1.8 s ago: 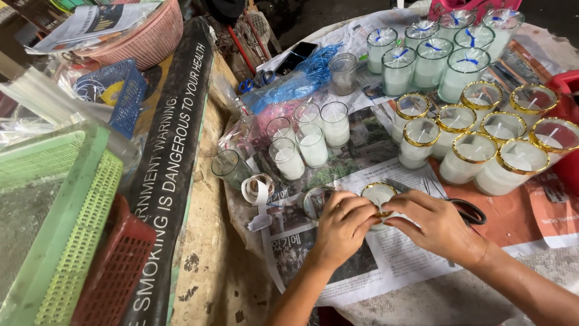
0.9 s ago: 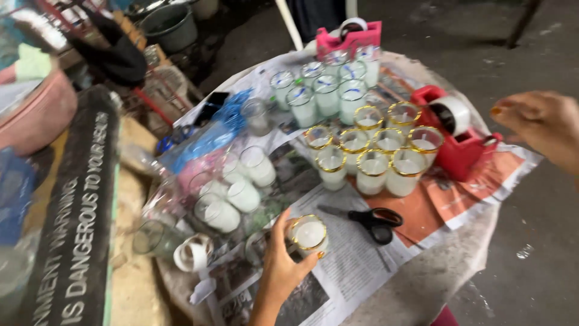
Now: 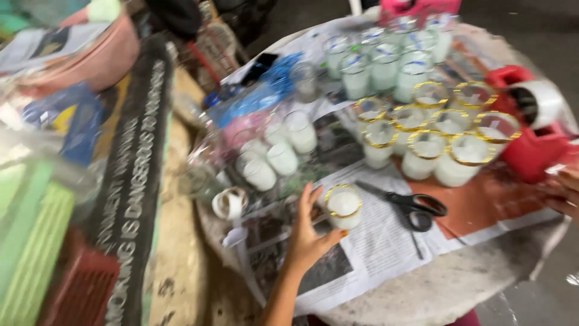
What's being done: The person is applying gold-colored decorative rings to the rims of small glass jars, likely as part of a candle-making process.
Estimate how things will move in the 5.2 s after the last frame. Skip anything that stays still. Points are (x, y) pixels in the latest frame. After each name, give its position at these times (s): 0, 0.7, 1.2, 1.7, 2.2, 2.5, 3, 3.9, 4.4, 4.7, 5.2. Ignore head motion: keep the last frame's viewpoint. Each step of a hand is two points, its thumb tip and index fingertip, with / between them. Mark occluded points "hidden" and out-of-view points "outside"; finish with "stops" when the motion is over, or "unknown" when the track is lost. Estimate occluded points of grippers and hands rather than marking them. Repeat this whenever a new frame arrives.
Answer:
glass candle with crinkled gold rim: (343, 206) (343, 206) (343, 206) (343, 206) (350, 207) (351, 208) (348, 204) (349, 206) (363, 122) (397, 68) (397, 99)
left hand: (346, 231)/(309, 182) (348, 238)/(338, 227) (339, 231)/(341, 230) (341, 221)/(339, 221) (343, 215)/(341, 211) (339, 213)/(337, 209) (356, 222)/(347, 213) (350, 226)/(342, 211) (287, 208)/(288, 200) (290, 211)/(292, 203) (292, 211)/(292, 204)
right hand: (536, 175)/(525, 169) (377, 218)/(369, 229) (403, 246)/(376, 224) (373, 223)/(372, 225) (372, 219)/(377, 211) (384, 211)/(384, 207) (362, 219)/(366, 215) (358, 225)/(357, 200) (383, 134)/(377, 84) (402, 80)/(399, 39) (405, 106)/(390, 93)

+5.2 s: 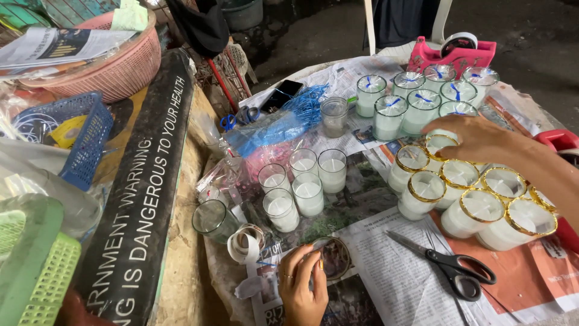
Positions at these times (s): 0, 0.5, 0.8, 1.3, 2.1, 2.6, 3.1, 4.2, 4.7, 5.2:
small glass jar with white candle: (332, 171) (332, 171) (332, 171) (332, 171) (382, 229) (394, 270) stops
roll of gold tape: (331, 258) (331, 258) (331, 258) (331, 258) (330, 267) (331, 274) outside outside outside outside
left hand: (318, 262)/(318, 253) (318, 264)/(319, 254) (316, 264)/(318, 255) (316, 261)/(319, 253) (320, 286)/(321, 276) (320, 297)/(323, 293) outside outside outside outside
right hand: (442, 156)/(424, 139) (447, 154)/(428, 164) (433, 162)/(426, 167) (450, 140)/(434, 144) (401, 234)/(400, 222) (428, 293)/(424, 277) (405, 325)/(388, 323) (389, 323)/(373, 310) (393, 322)/(389, 303) outside/(388, 310)

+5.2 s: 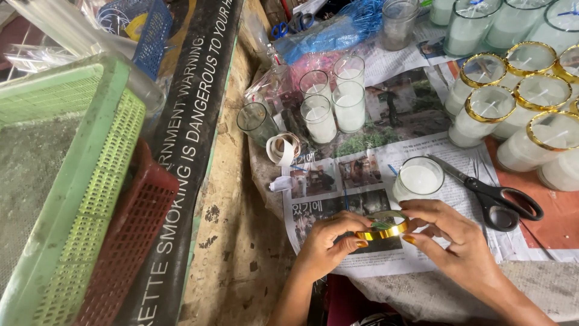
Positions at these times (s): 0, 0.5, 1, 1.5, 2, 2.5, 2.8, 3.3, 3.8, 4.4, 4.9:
roll of gold tape: (382, 225) (384, 230) (382, 229) (381, 230) (378, 220) (368, 217) (368, 218) (365, 223) (354, 204) (339, 179) (340, 179)
left hand: (363, 239)/(368, 230) (372, 239)/(378, 234) (370, 239)/(376, 229) (364, 245)/(370, 234) (373, 243)/(375, 229) (391, 242)/(382, 235) (394, 241)/(383, 235) (394, 251)/(384, 238) (374, 228)/(362, 232) (369, 199)/(342, 210) (371, 197)/(343, 209)
right hand: (412, 236)/(403, 215) (410, 238)/(402, 240) (407, 227)/(397, 225) (407, 243)/(389, 228) (422, 236)/(407, 212) (408, 231)/(399, 212) (404, 219)/(401, 216) (407, 233)/(407, 230) (456, 208)/(456, 208) (464, 205)/(463, 204) (466, 205)/(466, 203)

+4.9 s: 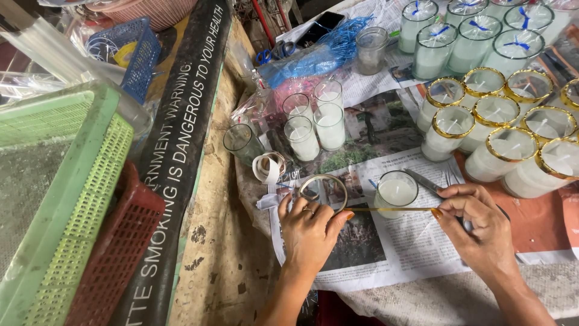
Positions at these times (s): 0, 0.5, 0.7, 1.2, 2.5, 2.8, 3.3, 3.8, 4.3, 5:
small glass jar with white candle: (395, 194) (395, 194) (395, 194) (395, 194) (395, 199) (396, 205) (398, 207) (402, 211) (401, 212) (406, 209)
roll of gold tape: (323, 195) (325, 193) (326, 192) (325, 192) (334, 171) (345, 175) (354, 208) (333, 191) (354, 175) (357, 206)
left hand: (352, 211)/(327, 223) (355, 210)/(330, 220) (355, 208)/(330, 219) (355, 211)/(331, 219) (363, 192)/(339, 197) (373, 198)/(349, 198) (391, 221)/(366, 221) (361, 220)/(341, 214) (371, 203)/(358, 196) (388, 218)/(370, 229)
right hand: (440, 215)/(440, 213) (439, 213)/(441, 211) (438, 210)/(439, 206) (427, 195)/(427, 189) (391, 220)/(404, 174) (397, 226)/(397, 186) (397, 234)/(396, 185) (392, 230)/(397, 189) (403, 235)/(401, 194) (395, 230)/(403, 183)

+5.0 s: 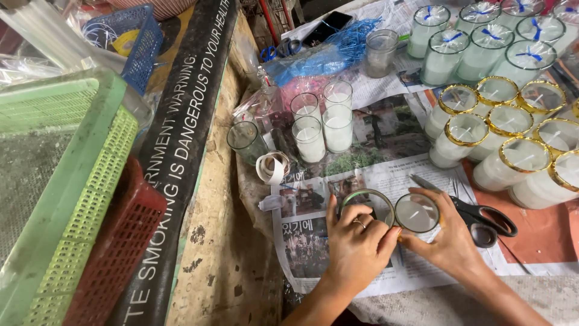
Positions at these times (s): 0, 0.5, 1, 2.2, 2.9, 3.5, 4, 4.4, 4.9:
roll of gold tape: (367, 212) (350, 192) (373, 181) (365, 170) (377, 183) (373, 212) (365, 164) (384, 170) (381, 179)
left hand: (399, 225)/(380, 236) (372, 224)/(354, 215) (389, 208)/(375, 200) (379, 199)/(366, 193) (392, 214)/(375, 205) (404, 238)/(377, 242) (372, 194)/(364, 186) (388, 196)/(380, 190) (385, 208)/(378, 197)
right hand: (402, 237)/(412, 190) (409, 241)/(412, 197) (420, 240)/(404, 195) (414, 247)/(419, 202) (408, 242)/(414, 197) (406, 238)/(417, 197) (412, 248)/(418, 205) (414, 246)/(402, 202) (421, 239)/(400, 197)

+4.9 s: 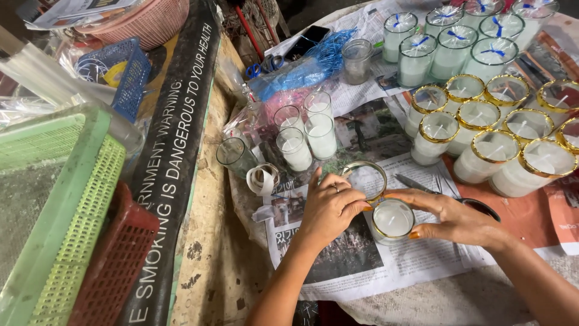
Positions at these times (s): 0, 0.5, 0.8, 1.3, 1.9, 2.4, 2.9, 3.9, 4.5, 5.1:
small glass jar with white candle: (392, 222) (391, 224) (391, 224) (391, 224) (391, 224) (390, 225) (380, 205) (384, 192) stops
roll of gold tape: (363, 181) (352, 189) (349, 190) (351, 188) (331, 185) (319, 192) stops
black-handled scissors: (450, 203) (451, 208) (465, 203) (415, 201) (438, 176) (438, 199) stops
left hand: (371, 209)/(364, 199) (368, 208)/(358, 209) (370, 209)/(361, 212) (362, 210)/(364, 209) (343, 208)/(345, 201) (404, 250)/(373, 202) (392, 223)/(362, 190) (344, 225)/(306, 188) (328, 225)/(306, 200) (406, 222)/(406, 222)
right hand: (408, 236)/(385, 196) (471, 226)/(468, 205) (495, 219)/(481, 195) (463, 197)/(469, 186) (464, 168)/(472, 175) (463, 228)/(460, 199) outside outside outside (466, 197)/(445, 190)

